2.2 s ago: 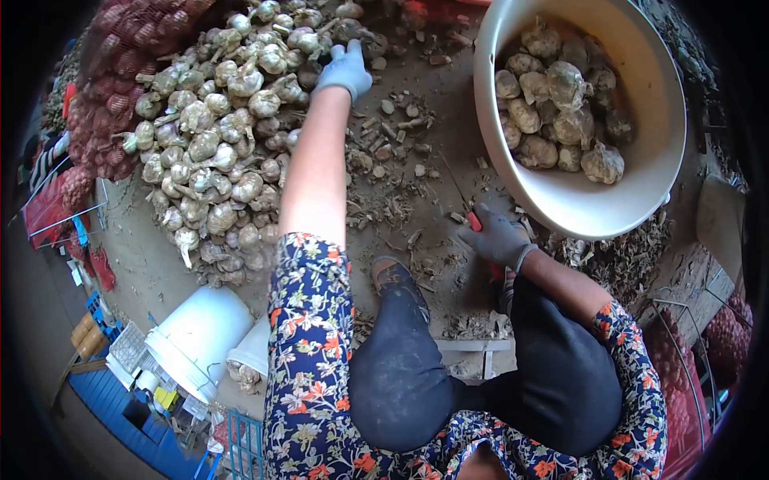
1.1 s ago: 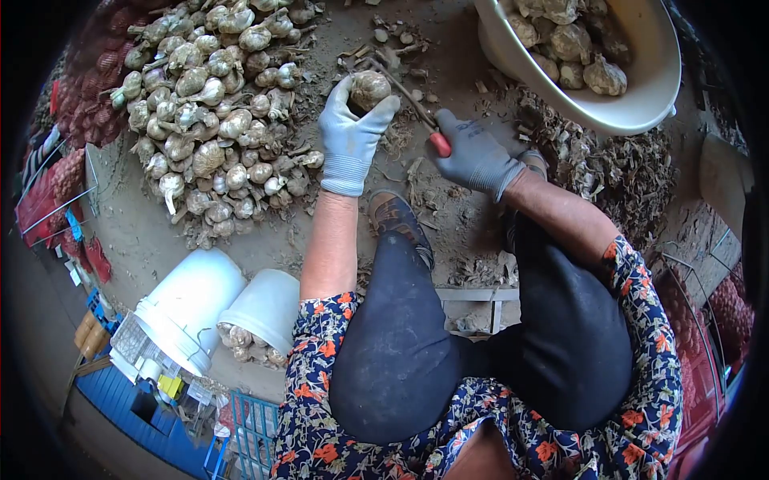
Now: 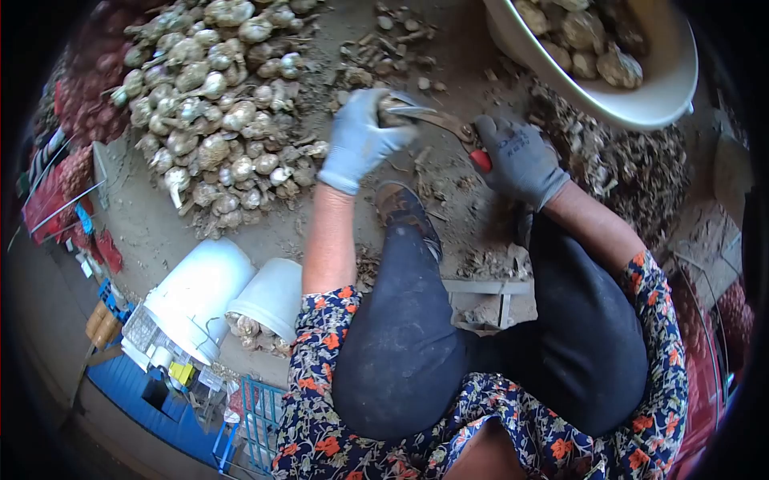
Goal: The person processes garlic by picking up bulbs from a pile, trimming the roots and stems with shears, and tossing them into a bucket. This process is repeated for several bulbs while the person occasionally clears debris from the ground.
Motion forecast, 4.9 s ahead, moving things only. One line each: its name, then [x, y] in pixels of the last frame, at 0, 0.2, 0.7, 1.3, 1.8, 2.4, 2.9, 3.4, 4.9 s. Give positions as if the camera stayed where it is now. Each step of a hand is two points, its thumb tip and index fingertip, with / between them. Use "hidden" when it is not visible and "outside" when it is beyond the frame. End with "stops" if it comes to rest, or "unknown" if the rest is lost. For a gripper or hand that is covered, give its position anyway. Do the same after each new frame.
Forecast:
red-handled shears: [464, 134] [482, 141] [470, 133] [443, 116] [448, 107] [454, 133] [465, 135] [440, 113] [459, 137]
garlic bulb: [393, 112] [471, 42] hidden hidden hidden hidden hidden hidden hidden
garlic bulb: [291, 65] [291, 65] [312, 66] [365, 85] [369, 86] [389, 84] [560, 47] stops
left hand: [418, 130]/[392, 96] [499, 106]/[443, 23] [325, 76]/[308, 57] [391, 105]/[360, 70] [394, 91]/[372, 76] [412, 83]/[395, 66] [312, 72]/[302, 64] [377, 94]/[354, 65] [380, 102]/[370, 80]
right hand: [477, 152]/[492, 136] [473, 147]/[486, 141] [472, 152]/[484, 141] [451, 137]/[469, 107] [456, 126]/[470, 115] [450, 155]/[464, 141] [465, 158]/[481, 152] [449, 137]/[467, 111] [456, 165]/[468, 150]

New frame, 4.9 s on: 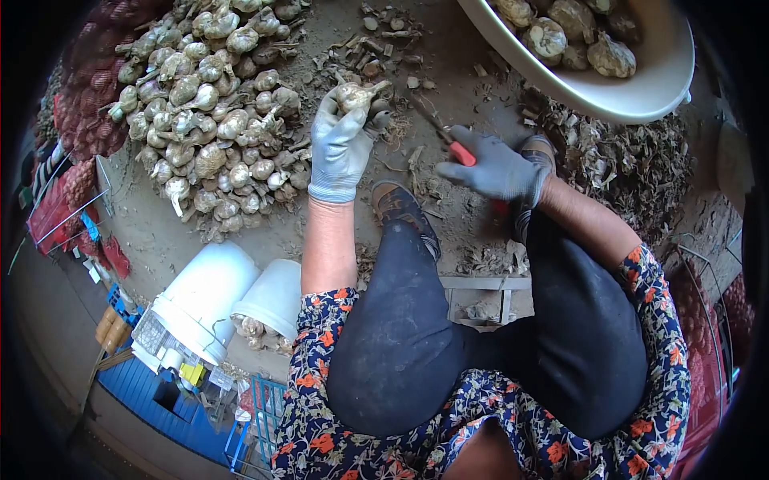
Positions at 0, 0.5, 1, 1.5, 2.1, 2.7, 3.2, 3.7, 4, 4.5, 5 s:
red-handled shears: [446, 137] [463, 140] [458, 139] [459, 147] [430, 134] [439, 142] [432, 149] [444, 149] [443, 159] [452, 138] [447, 107]
garlic bulb: [353, 98] [453, 7] hidden hidden hidden hidden hidden hidden hidden hidden hidden
garlic bulb: hidden hidden hidden hidden [344, 120] [366, 129] [373, 123] [349, 116] [360, 117] [368, 124] [399, 142]
left hand: [361, 108]/[353, 86] [439, 51]/[403, 3] [295, 107]/[288, 93] [308, 126]/[297, 106] [376, 141]/[331, 96] [387, 153]/[364, 108] [395, 143]/[361, 104] [357, 138]/[339, 98] [361, 145]/[352, 100] [371, 151]/[373, 104] [406, 153]/[398, 116]
right hand: [443, 166]/[457, 149] [444, 157]/[461, 168] [453, 163]/[468, 153] [467, 175]/[478, 156] [442, 155]/[453, 119] [452, 166]/[460, 141] [435, 169]/[448, 145] [434, 180]/[446, 170] [433, 189]/[445, 182] [434, 171]/[453, 177] [418, 134]/[423, 138]

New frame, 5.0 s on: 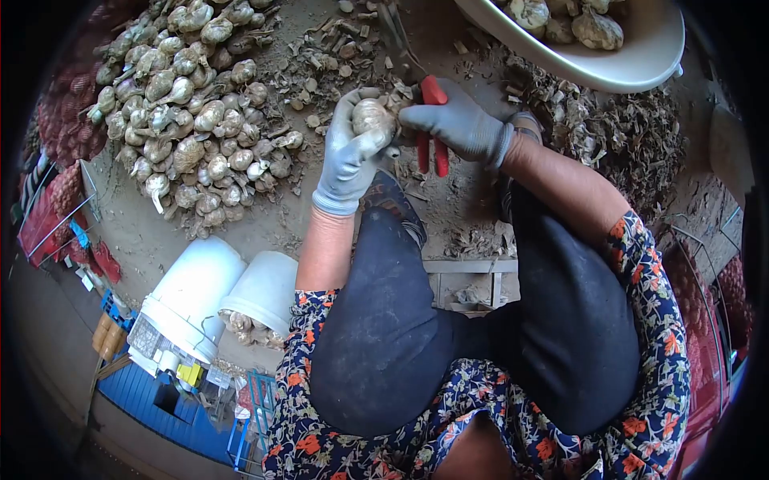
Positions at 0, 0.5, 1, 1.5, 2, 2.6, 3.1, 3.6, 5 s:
red-handled shears: [424, 82] [451, 111] [453, 98] [410, 97] [407, 125] [423, 112] [459, 134] [434, 116] [437, 123]
garlic bulb: [374, 120] outside hidden hidden hidden hidden hidden hidden hidden
garlic bulb: hidden hidden hidden [337, 81] [327, 91] [339, 91] outside outside hidden
left hand: [381, 130]/[373, 94] [371, 14]/outside [267, 71]/[247, 63] [330, 94]/[329, 68] [321, 114]/[311, 74] [350, 104]/[317, 73] [470, 30]/outside [305, 94]/[288, 78] [264, 93]/[224, 96]
right hand: [394, 111]/[400, 115] [437, 127]/[440, 116] [442, 123]/[446, 126] [421, 124]/[429, 107] [409, 156]/[422, 133] [424, 139]/[435, 108] [444, 134]/[457, 126] [442, 140]/[454, 124] [438, 151]/[451, 137]

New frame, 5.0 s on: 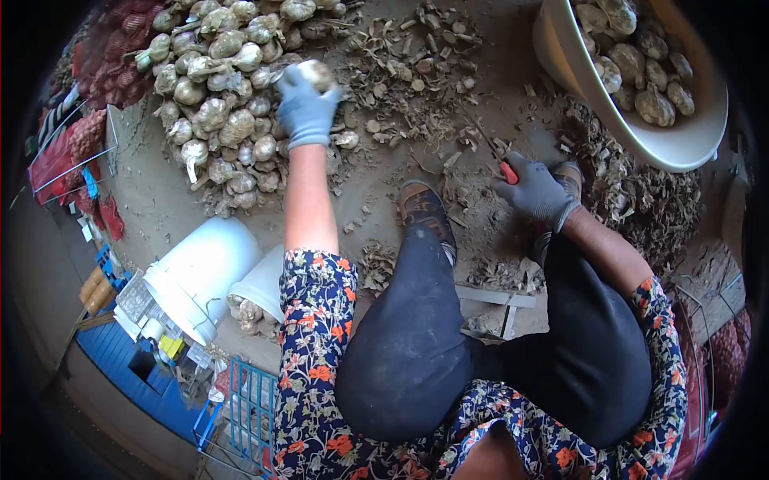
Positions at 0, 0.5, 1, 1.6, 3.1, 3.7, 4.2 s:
red-handled shears: [500, 158] [481, 132] [479, 141] [482, 159] [521, 132] [496, 160] [503, 105]
large garlic bulb: [314, 77] [374, 88] [395, 128] [412, 149] [410, 108] [405, 107] [445, 141]
left hand: [333, 85]/[290, 77] [410, 110]/[368, 67] [415, 164]/[409, 96] [425, 179]/[434, 125] [448, 122]/[400, 89] [420, 136]/[417, 86] [475, 170]/[460, 112]
right hand: [496, 184]/[509, 173] [491, 155]/[501, 131] [499, 161]/[497, 125] [489, 179]/[500, 158] [506, 158]/[518, 154] [484, 195]/[490, 182] [475, 127]/[477, 133]

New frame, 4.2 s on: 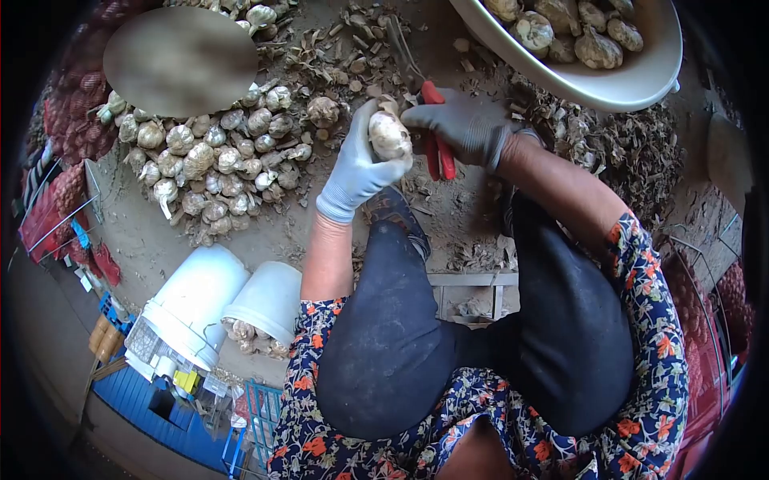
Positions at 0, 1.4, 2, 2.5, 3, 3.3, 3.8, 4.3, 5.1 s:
red-handled shears: [425, 86] [439, 142] [442, 125] [435, 137] [441, 147] [450, 145] [458, 142] [436, 142] [413, 114]
large garlic bulb: [389, 134] [519, 27] stops
garlic bulb: [322, 110] [331, 122] [352, 118] [359, 131] [366, 139] [358, 113] outside outside outside
garlic bulb: hidden hidden [247, 94] [247, 94] [247, 94] [247, 94] [247, 94] [270, 94] [330, 105]
left hand: [406, 157]/[387, 104] [342, 134]/[328, 114] [361, 138]/[346, 100] [376, 148]/[328, 86] [384, 159]/[338, 82] [378, 112]/[332, 80] [403, 20]/outside [291, 99]/[260, 84] [350, 122]/[315, 86]
right hand: [399, 115]/[406, 121] [449, 160]/[457, 146] [435, 154]/[447, 140] [451, 155]/[453, 116] [456, 172]/[460, 149] [455, 164]/[463, 145] [457, 166]/[469, 152] [435, 165]/[446, 148] [425, 136]/[430, 95]

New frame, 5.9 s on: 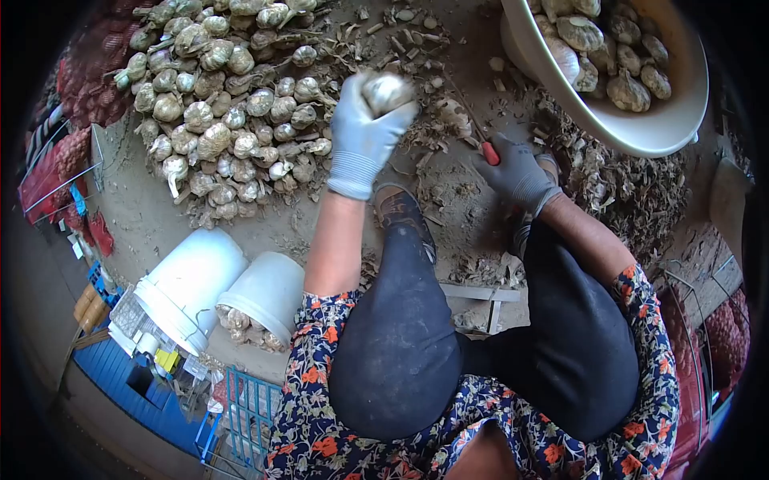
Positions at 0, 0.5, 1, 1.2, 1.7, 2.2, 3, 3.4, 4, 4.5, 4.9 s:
red-handled shears: [483, 139] [470, 146] [462, 171] [442, 155] [459, 148] [463, 142] [485, 157] [463, 165] [438, 152] [445, 153] [465, 147]
garlic bulb: [386, 92] [612, 59] stops
garlic bulb: [304, 55] [309, 57] [343, 89] [365, 99] [375, 103] [391, 122] hidden hidden hidden hidden hidden
garlic bulb: hidden hidden hidden hidden hidden hidden [295, 126] [300, 112] [350, 133] [371, 127] [366, 130]
left hand: [425, 109]/[382, 73] [316, 65]/[304, 44] [357, 94]/[336, 74] [384, 108]/[352, 82] [395, 116]/[381, 84] [411, 142]/[396, 109] [365, 99]/[356, 92] [317, 106]/[300, 124] [373, 156]/[339, 108] [396, 148]/[355, 103] [388, 135]/[362, 110]
right hand: [476, 161]/[492, 155] [472, 169]/[486, 160] [450, 194]/[464, 180] [426, 188]/[442, 187] [465, 169]/[478, 148] [476, 164]/[486, 128] [481, 177]/[494, 170] [462, 188]/[476, 174] [449, 175]/[457, 143] [453, 180]/[466, 154] [467, 171]/[482, 153]

